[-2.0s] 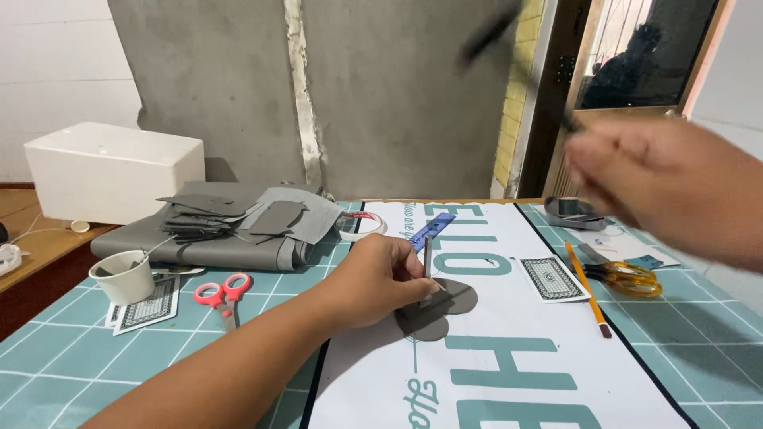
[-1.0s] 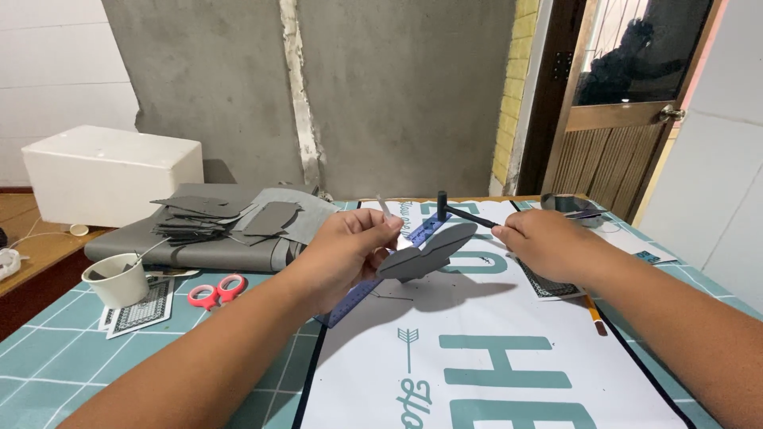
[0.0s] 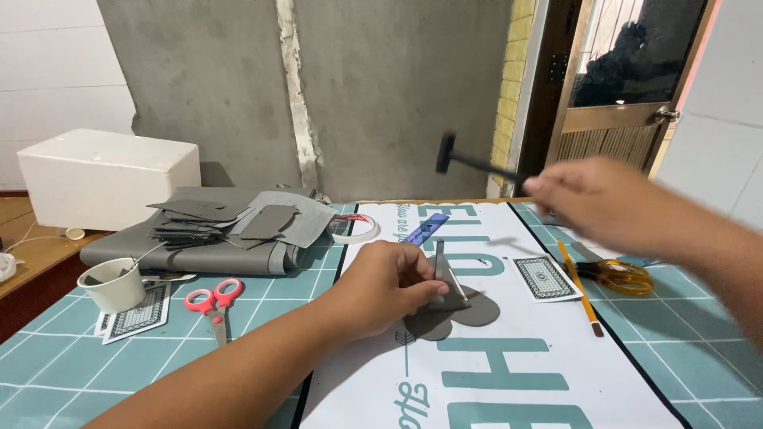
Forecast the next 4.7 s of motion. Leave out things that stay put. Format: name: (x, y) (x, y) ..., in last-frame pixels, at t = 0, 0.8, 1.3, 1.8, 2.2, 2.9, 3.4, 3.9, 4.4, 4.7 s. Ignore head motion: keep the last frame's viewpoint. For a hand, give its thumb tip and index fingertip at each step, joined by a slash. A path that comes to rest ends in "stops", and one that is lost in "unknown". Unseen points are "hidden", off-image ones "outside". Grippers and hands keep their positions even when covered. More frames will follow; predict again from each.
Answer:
small black hammer: (505, 174) hidden hidden hidden (529, 108) (528, 120) (535, 254) (516, 293) stops
metal pronged stitching chisel: (439, 268) (437, 265) (437, 263) (437, 265) (438, 265) (439, 268) (437, 264) (437, 266) (441, 264) (457, 234)
gray rectangular leather piece with white strip: (441, 290) (444, 289) (443, 287) (442, 289) (442, 289) (445, 293) (444, 293) (440, 291) (439, 292) (432, 273)
left hand: (444, 289)/(423, 291) (444, 288)/(424, 291) (443, 287)/(423, 290) (444, 289)/(423, 292) (444, 288)/(423, 290) (445, 290)/(424, 293) (447, 287)/(425, 293) (421, 318)/(414, 282) (413, 321)/(416, 276) (415, 324)/(416, 260)
right hand: (534, 189)/(545, 230) (655, 195)/(612, 181) (674, 94)/(652, 153) (643, 128)/(615, 169) (615, 187)/(598, 195) (629, 203)/(605, 192) (548, 264)/(570, 292) (485, 284)/(510, 261) (437, 257)/(435, 269) (456, 215)/(451, 230)

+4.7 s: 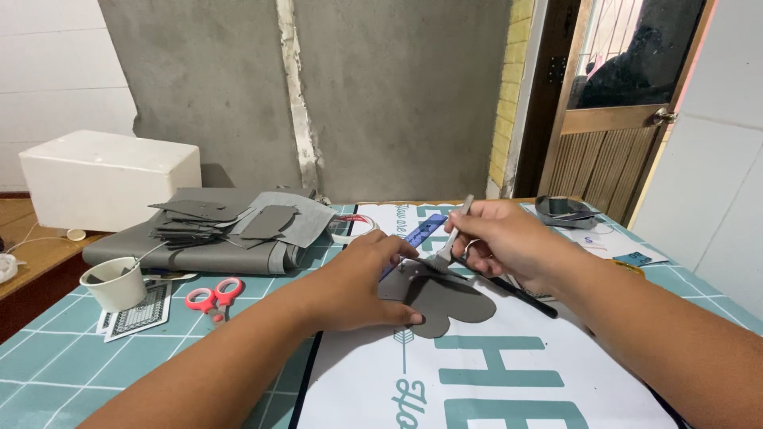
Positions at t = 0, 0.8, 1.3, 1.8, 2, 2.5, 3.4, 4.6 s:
gray rectangular leather piece with white strip: (429, 272) (459, 278) (461, 278) (452, 286) (452, 287) (452, 287) (452, 294) (450, 302)
left hand: (412, 321)/(413, 258) (436, 266)/(439, 240) (434, 270)/(425, 229) (436, 270)/(441, 266) (440, 271)/(448, 266) (439, 264)/(450, 259) (442, 268)/(455, 260) (444, 276)/(457, 269)
right hand: (453, 215)/(448, 229) (458, 199)/(462, 223) (457, 202)/(454, 222) (459, 204)/(444, 222) (460, 203)/(440, 221) (458, 201)/(444, 222) stops

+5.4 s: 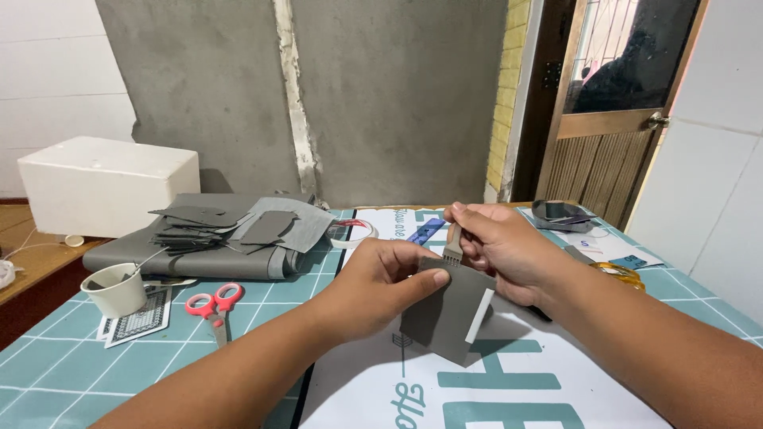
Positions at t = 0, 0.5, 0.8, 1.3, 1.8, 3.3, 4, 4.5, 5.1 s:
metal pronged stitching chisel: (454, 236) (451, 229) (449, 225) (453, 220) (499, 177) (457, 234) (446, 249) (454, 247) (465, 225)
gray rectangular leather piece with white strip: (447, 309) (434, 299) (428, 295) (426, 292) (417, 282) (416, 283) (414, 284) (416, 283) (423, 279)
left hand: (448, 278)/(458, 279) (442, 274)/(441, 273) (437, 265)/(433, 268) (435, 265)/(431, 269) (427, 252)/(424, 255) (425, 251)/(425, 253) (417, 255)/(420, 251) (422, 256)/(425, 250) (427, 250)/(428, 245)
right hand: (453, 202)/(446, 223) (453, 196)/(449, 225) (459, 187)/(452, 215) (469, 184)/(458, 199) (519, 150)/(504, 164) (462, 233)/(458, 229) (436, 253)/(430, 244) (443, 254)/(434, 243) (455, 225)/(452, 225)

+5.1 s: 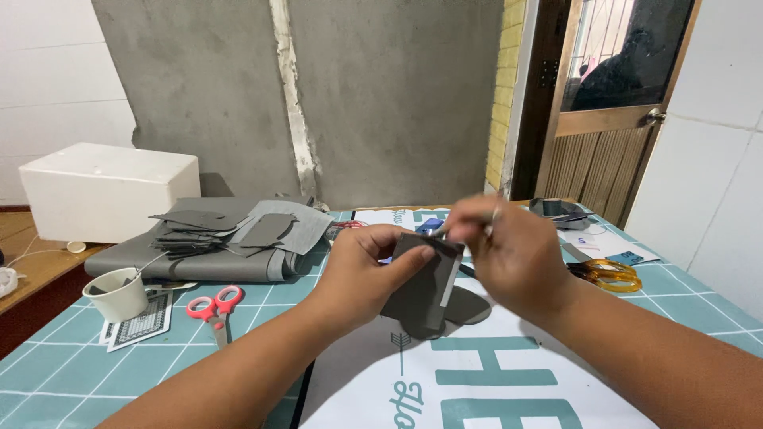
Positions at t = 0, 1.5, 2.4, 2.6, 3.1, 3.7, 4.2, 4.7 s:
metal pronged stitching chisel: (458, 226) (469, 275) stops
gray rectangular leather piece with white strip: (421, 280) (446, 196) (421, 247) (401, 230) (280, 178) (253, 196) (398, 195) (430, 235)
sewing needle with thread: hidden hidden hidden (443, 217) (478, 186) (515, 141) (497, 152) (479, 179)
left hand: (425, 251)/(426, 246) (399, 216)/(368, 198) (410, 234)/(418, 235) (386, 214)/(393, 221) (258, 161)/(276, 167) (234, 171)/(222, 200) (388, 163)/(397, 181) (422, 200)/(429, 213)
right hand: (451, 226)/(449, 226) (457, 211)/(472, 222) (423, 237)/(438, 222) (447, 221)/(441, 231) (482, 188)/(463, 179) (559, 146)/(533, 126) (536, 143)/(513, 134) (493, 174)/(494, 164)

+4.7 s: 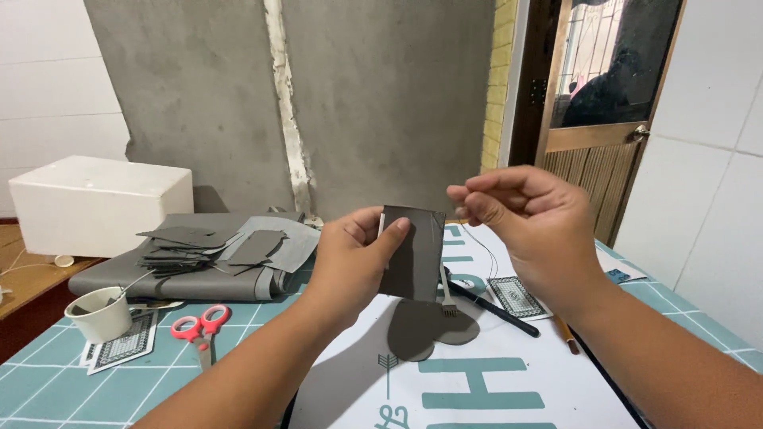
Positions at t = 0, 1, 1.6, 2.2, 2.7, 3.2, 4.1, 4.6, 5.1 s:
gray rectangular leather piece with white strip: (411, 254) (416, 257) (420, 260) (418, 260) (416, 260) (410, 258) (406, 268) (405, 279) (407, 310)
sewing needle with thread: (457, 200) (446, 210) (440, 220) (446, 233) (493, 186) (555, 174) (607, 180) (612, 179) (616, 167)
left hand: (404, 220)/(411, 232) (411, 222)/(422, 223) (416, 228)/(430, 221) (412, 235)/(424, 232) (413, 234)/(425, 230) (405, 232)/(415, 235) (409, 241)/(418, 246) (413, 250)/(425, 251) (427, 287)/(437, 291)
right hand: (469, 196)/(471, 186) (447, 215)/(460, 202) (444, 222)/(446, 213) (447, 235)/(431, 226) (506, 178)/(499, 182) (574, 173)/(574, 174) (617, 190)/(618, 177) (621, 186)/(603, 181) (635, 166)/(624, 164)

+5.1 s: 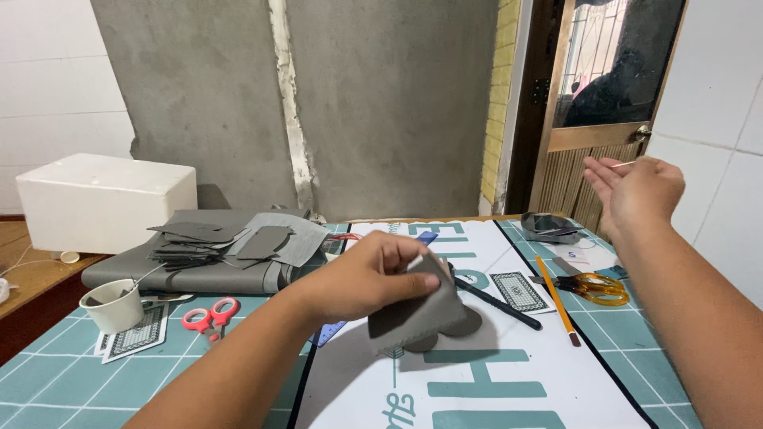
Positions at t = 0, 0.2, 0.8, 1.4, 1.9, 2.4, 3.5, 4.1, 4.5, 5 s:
gray rectangular leather piece with white strip: (417, 304) (410, 323) (380, 240) (368, 229) (391, 220) (424, 235) (450, 259) (450, 257) (447, 244) (445, 248)
sewing needle with thread: (622, 164) (617, 158) (582, 160) (602, 162) (522, 156) (456, 205) (445, 223) stops
left hand: (437, 282)/(447, 286) (437, 336)/(443, 319) (388, 253)/(380, 206) (352, 198)/(359, 216) (367, 197)/(382, 192) (397, 208)/(417, 212) (417, 228)/(443, 247) (420, 230)/(447, 249) (425, 226)/(445, 227) (420, 227)/(443, 231)
right hand: (642, 164)/(630, 162) (635, 162)/(629, 154) (585, 166)/(575, 157) (605, 175)/(607, 170) (526, 168)/(531, 148) (461, 206)/(457, 204) (457, 224)/(469, 241) (453, 227)/(469, 248) stops

